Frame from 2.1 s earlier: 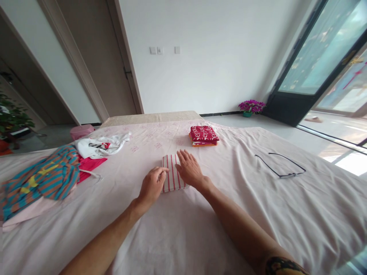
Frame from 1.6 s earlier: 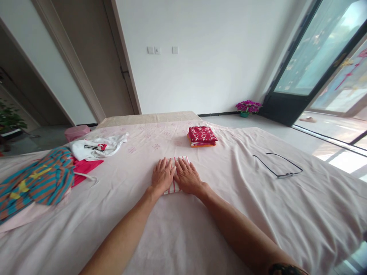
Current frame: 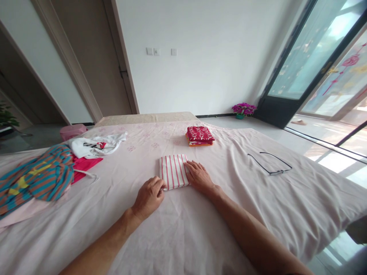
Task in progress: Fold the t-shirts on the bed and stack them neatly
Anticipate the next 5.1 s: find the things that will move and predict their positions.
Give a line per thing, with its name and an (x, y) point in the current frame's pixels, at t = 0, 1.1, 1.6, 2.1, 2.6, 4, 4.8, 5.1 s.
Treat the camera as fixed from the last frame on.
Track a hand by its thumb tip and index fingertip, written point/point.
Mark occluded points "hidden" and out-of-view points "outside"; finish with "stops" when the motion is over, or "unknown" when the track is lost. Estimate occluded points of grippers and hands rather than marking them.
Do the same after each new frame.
white t-shirt with red stripes: (174, 172) (174, 171) (176, 173) (179, 169) (177, 169) (201, 129) stops
left hand: (159, 189)/(164, 190) (171, 195)/(177, 185) (164, 171)/(161, 170) (177, 166)/(174, 164) (174, 164)/(173, 157) (155, 165)/(154, 161) (155, 167)/(156, 164) (156, 167)/(157, 164)
right hand: (189, 173)/(185, 164) (187, 175)/(185, 164) (192, 169)/(188, 167) (192, 165)/(191, 160) (187, 166)/(180, 165) (201, 132)/(201, 127) (197, 139)/(198, 134) (196, 127)/(192, 124)

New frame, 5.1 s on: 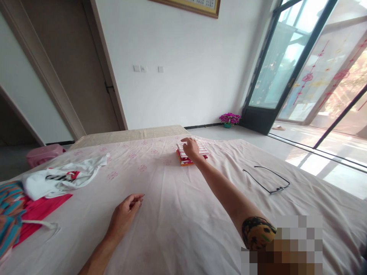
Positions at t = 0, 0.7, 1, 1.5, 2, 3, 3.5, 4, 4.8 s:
teal and orange striped t-shirt: (10, 214) (10, 214) (10, 214) (10, 214) (10, 214) (10, 214) outside (45, 226) (135, 204)
left hand: (141, 201)/(143, 196) (141, 199)/(144, 197) (141, 199)/(144, 198) (141, 199)/(144, 197) (140, 200)/(144, 198) (126, 200)/(131, 191) outside unknown
right hand: (187, 145)/(182, 141) (178, 145)/(179, 143) (178, 145)/(179, 142) (179, 137)/(180, 139) (180, 147)/(181, 146) (167, 189)/(166, 180) (168, 188)/(165, 180) (168, 187)/(166, 180) (171, 185)/(167, 183)

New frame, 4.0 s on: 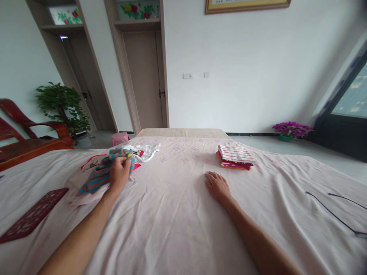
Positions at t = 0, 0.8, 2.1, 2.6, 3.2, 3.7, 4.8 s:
teal and orange striped t-shirt: (127, 179) (177, 187) (179, 187) (181, 189) (176, 190) stops
pale pink t-shirt with black print: (83, 187) (83, 187) (83, 187) (83, 187) (95, 178) (102, 173) (208, 164)
right hand: (208, 181)/(206, 175) (211, 180)/(207, 178) (205, 183)/(201, 180) (205, 184)/(201, 180) (205, 183)/(201, 180) (205, 183)/(200, 179) (212, 170)/(209, 173)

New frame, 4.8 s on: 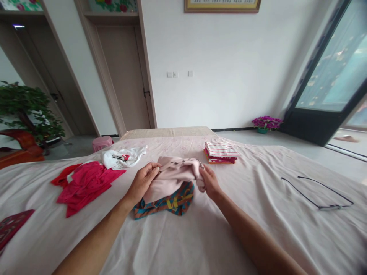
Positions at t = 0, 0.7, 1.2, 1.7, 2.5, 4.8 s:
teal and orange striped t-shirt: (171, 202) (158, 186) (127, 183) (81, 179) stops
pale pink t-shirt with black print: (173, 176) (195, 181) (208, 184) (193, 189) (164, 196) (159, 166)
left hand: (157, 169)/(160, 167) (135, 177)/(139, 167) unknown

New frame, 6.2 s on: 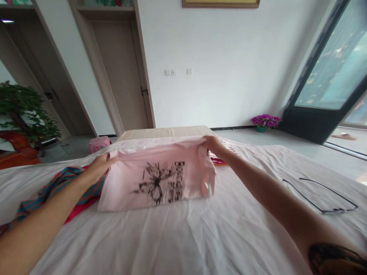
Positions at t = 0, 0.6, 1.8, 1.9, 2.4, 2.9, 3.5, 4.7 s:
pale pink t-shirt with black print: (158, 174) (164, 165) (166, 186) stops
bright pinkish-red t-shirt: (80, 209) (80, 209) (80, 209) (80, 209) (68, 205) (64, 214) stops
left hand: (123, 153)/(119, 153) (119, 184)/(127, 177) (134, 187)/(134, 188) (134, 181)/(136, 178) (105, 181)/(109, 177) (121, 169)/(121, 166) (146, 165)/(152, 163) (144, 190)/(145, 179)
right hand: (201, 145)/(198, 147) (212, 175)/(206, 176) (208, 170)/(210, 172) (204, 171)/(206, 168) (210, 167)/(209, 169) (195, 174)/(194, 166) (195, 173)/(193, 165) (194, 178)/(193, 168)

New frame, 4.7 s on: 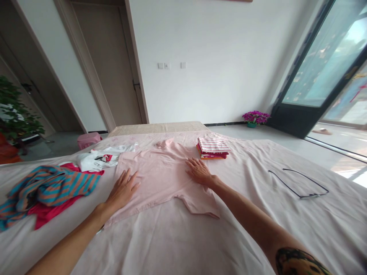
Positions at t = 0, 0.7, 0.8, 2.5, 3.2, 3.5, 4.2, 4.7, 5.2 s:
pale pink t-shirt with black print: (159, 177) (161, 177) (161, 177) (157, 169) (157, 180) (157, 180) (156, 179) (152, 180) (152, 180)
left hand: (137, 184)/(138, 173) (135, 197)/(137, 185) (135, 197)/(137, 187) (117, 183)/(112, 175) (114, 194)/(114, 187) (122, 189)/(124, 185) (117, 193)/(121, 185) (102, 190)/(109, 181) (104, 190)/(103, 198)
right hand: (187, 171)/(186, 162) (222, 214)/(210, 212) (221, 211)/(210, 211) (200, 169)/(202, 164) (205, 169)/(203, 171) (184, 170)/(179, 164) (180, 176)/(173, 172) (191, 180)/(187, 170) (190, 180)/(187, 170)

